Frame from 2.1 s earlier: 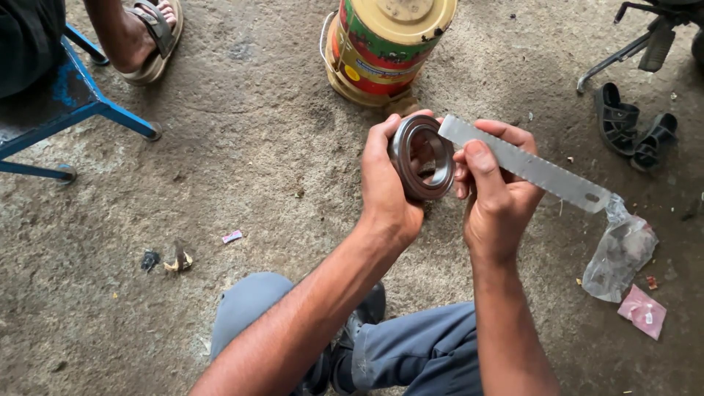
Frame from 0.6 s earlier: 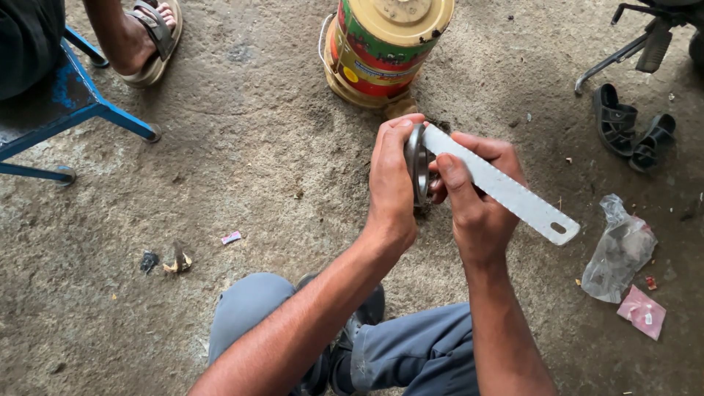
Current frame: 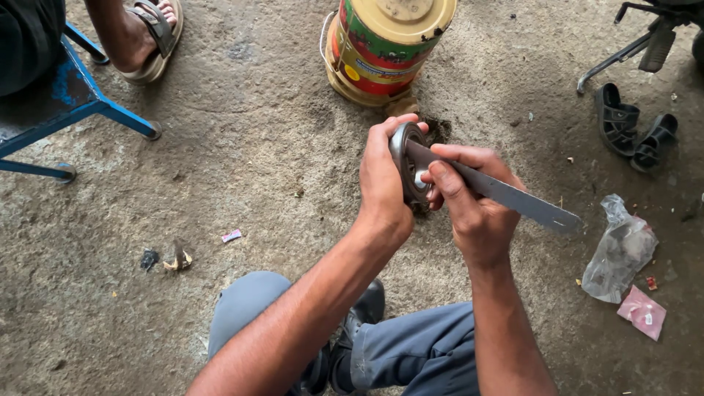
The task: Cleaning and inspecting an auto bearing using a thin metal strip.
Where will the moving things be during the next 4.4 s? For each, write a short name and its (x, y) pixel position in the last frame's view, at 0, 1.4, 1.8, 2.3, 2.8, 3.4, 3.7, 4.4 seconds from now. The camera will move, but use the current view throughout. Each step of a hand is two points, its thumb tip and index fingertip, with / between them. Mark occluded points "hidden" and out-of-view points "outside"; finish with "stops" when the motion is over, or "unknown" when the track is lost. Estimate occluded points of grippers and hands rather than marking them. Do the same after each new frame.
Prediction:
round steel ball bearing: (412, 166) (409, 155) (408, 147) (422, 152) (406, 147) (408, 149) (412, 151) (422, 158)
thin serrated metal strip: (493, 188) (528, 159) (518, 155) (548, 151) (545, 144) (526, 137) (526, 134) (540, 133)
left hand: (384, 121)/(413, 117) (374, 116)/(417, 106) (368, 108)/(418, 91) (384, 101)/(441, 92) (368, 108)/(411, 97) (370, 112)/(412, 103) (377, 109)/(419, 105) (392, 110)/(431, 110)
right hand: (440, 164)/(441, 150) (503, 142)/(498, 129) (490, 150)/(489, 125) (541, 147)/(504, 151) (528, 145)/(494, 157) (502, 139)/(478, 152) (496, 137)/(480, 151) (504, 135)/(490, 145)

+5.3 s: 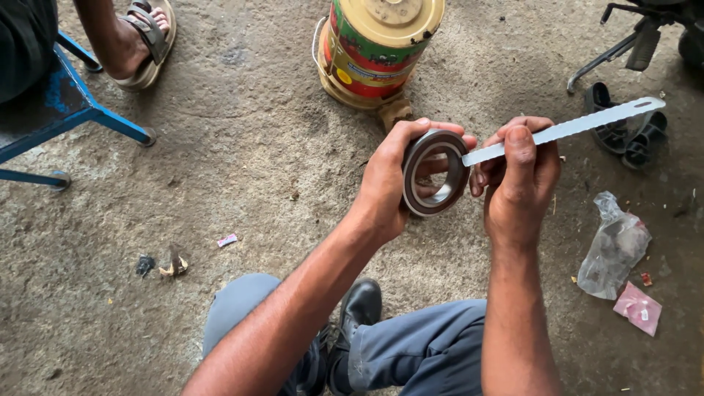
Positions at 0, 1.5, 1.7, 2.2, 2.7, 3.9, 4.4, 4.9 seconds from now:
round steel ball bearing: (435, 173) (433, 188) (432, 182) (419, 150) (422, 153) (388, 120) (378, 113) (376, 117)
thin serrated metal strip: (562, 130) (556, 140) (539, 146) (532, 145) (496, 149) (507, 136) (501, 140) (492, 139)
left hand: (417, 122)/(456, 131) (440, 145)/(455, 168) (436, 138)/(451, 157) (382, 107)/(428, 103) (383, 113)/(422, 107) (341, 71)/(407, 73) (320, 81)/(382, 70) (329, 86)/(381, 76)
right hand: (522, 131)/(505, 141) (496, 152)/(487, 153) (495, 154)/(479, 155) (533, 132)/(512, 127) (498, 135)/(487, 127) (478, 119)/(475, 106) (461, 120)/(466, 107) (452, 123)/(455, 112)

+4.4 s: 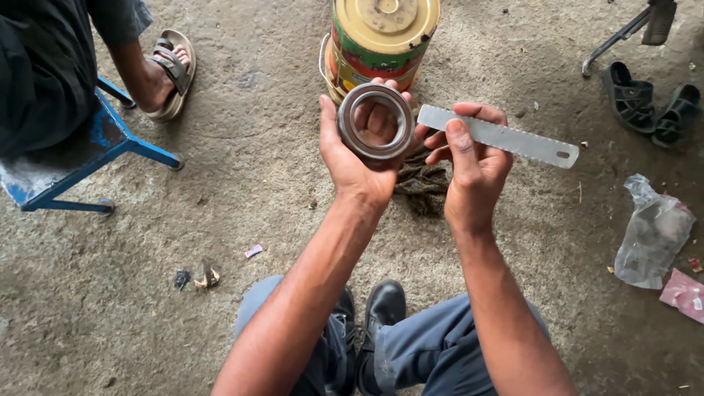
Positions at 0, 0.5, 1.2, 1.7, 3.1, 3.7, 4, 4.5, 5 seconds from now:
round steel ball bearing: (376, 123) (375, 127) (380, 136) (378, 143) (378, 143) (368, 139) (365, 138) (371, 137) (364, 138)
thin serrated metal strip: (498, 136) (489, 136) (476, 145) (460, 155) (472, 146) (456, 165) (450, 173) (489, 147) (457, 162)
left hand: (316, 101)/(375, 82) (326, 104)/(375, 87) (334, 107)/(377, 98) (332, 118)/(373, 114) (332, 118)/(375, 113) (324, 121)/(357, 109) (323, 119)/(351, 109) (327, 117)/(362, 106) (320, 123)/(348, 109)
right hand: (455, 122)/(459, 107) (446, 125)/(450, 114) (430, 134)/(432, 121) (421, 141)/(421, 134) (426, 137)/(427, 130) (416, 144)/(418, 142) (411, 149)/(414, 149) (455, 125)/(458, 121) (418, 138)/(422, 135)

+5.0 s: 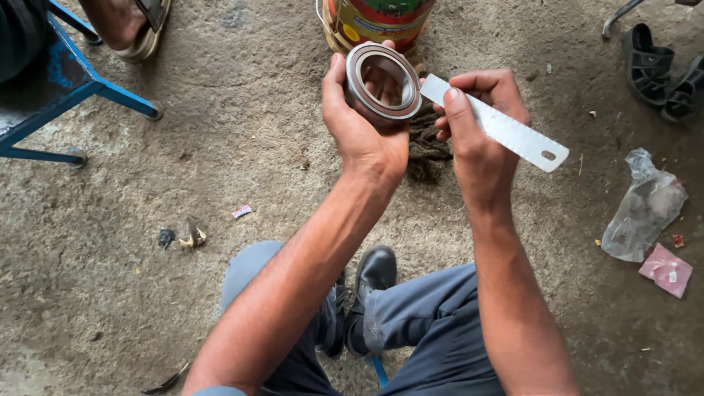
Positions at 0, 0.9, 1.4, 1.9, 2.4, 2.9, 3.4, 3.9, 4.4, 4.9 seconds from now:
round steel ball bearing: (384, 84) (390, 90) (395, 94) (408, 100) (425, 110) (437, 123) (450, 142) (454, 143) (430, 122) (431, 123)
thin serrated metal strip: (495, 122) (481, 121) (482, 117) (489, 114) (510, 105) (527, 103) (535, 106) (523, 116) (508, 123) (517, 133)
left hand: (332, 60)/(367, 44) (345, 62)/(377, 47) (351, 64)/(384, 52) (363, 64)/(407, 63) (382, 62)/(427, 74) (393, 53)/(459, 90) (415, 61)/(482, 108) (416, 68)/(468, 115) (389, 57)/(437, 84) (390, 59)/(446, 90)
right hand: (452, 89)/(456, 85) (442, 88)/(448, 82) (443, 88)/(451, 80) (447, 85)/(456, 80) (460, 86)/(471, 70) (473, 92)/(482, 77) (483, 104)/(492, 85) (469, 117)/(474, 99) (453, 126)/(456, 107) (463, 148)/(459, 132)

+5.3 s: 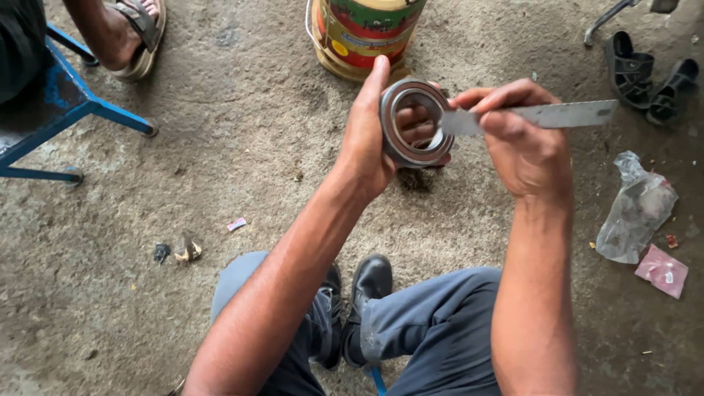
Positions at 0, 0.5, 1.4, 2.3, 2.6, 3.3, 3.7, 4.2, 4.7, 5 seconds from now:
round steel ball bearing: (418, 123) (404, 106) (395, 101) (371, 86) (369, 82) (354, 75) (356, 75) (366, 81) (386, 94) (396, 103)
thin serrated metal strip: (528, 117) (532, 106) (513, 116) (482, 129) (501, 116) (469, 116) (475, 115) (475, 115) (485, 111) (494, 105)
left hand: (374, 60)/(438, 88) (365, 41)/(421, 63) (358, 40)/(405, 56) (323, 49)/(362, 32) (312, 46)/(354, 21) (300, 61)/(333, 15) (302, 59)/(329, 14) (316, 63)/(348, 20) (341, 70)/(373, 35) (357, 69)/(397, 44)
right hand: (492, 121)/(489, 113) (483, 91)/(487, 81) (455, 103)/(458, 94) (427, 109)/(428, 106) (466, 101)/(467, 91) (441, 101)/(438, 86) (453, 98)/(449, 86) (450, 100)/(450, 85) (461, 96)/(459, 83) (466, 90)/(464, 76)

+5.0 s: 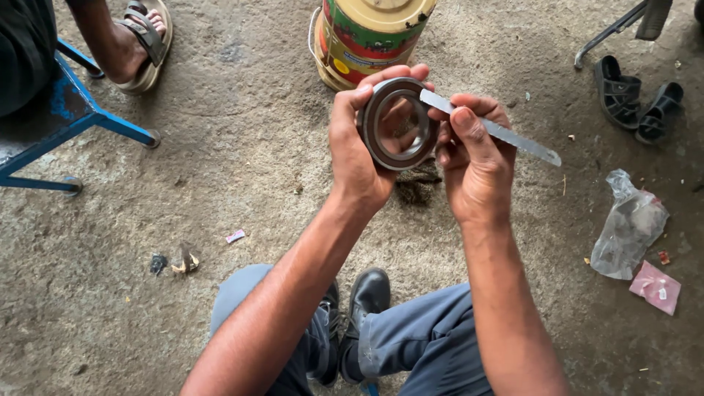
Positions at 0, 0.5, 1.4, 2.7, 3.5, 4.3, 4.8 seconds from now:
round steel ball bearing: (398, 123) (408, 135) (424, 155) (415, 150) (399, 136) (416, 130) (409, 128)
thin serrated metal strip: (491, 128) (504, 122) (489, 98) (488, 88) (458, 124) (510, 99) (515, 114)
left hand: (362, 91)/(400, 69) (368, 70)/(421, 86) (413, 86)/(446, 115) (405, 86)/(435, 108) (371, 77)/(409, 91) (375, 85)/(412, 81) (395, 101)/(396, 88)
right hand: (465, 113)/(462, 100) (474, 110)/(468, 103) (465, 112)/(467, 102) (454, 112)/(460, 105) (439, 162)/(435, 157) (507, 101)/(498, 103) (503, 99)/(498, 100)

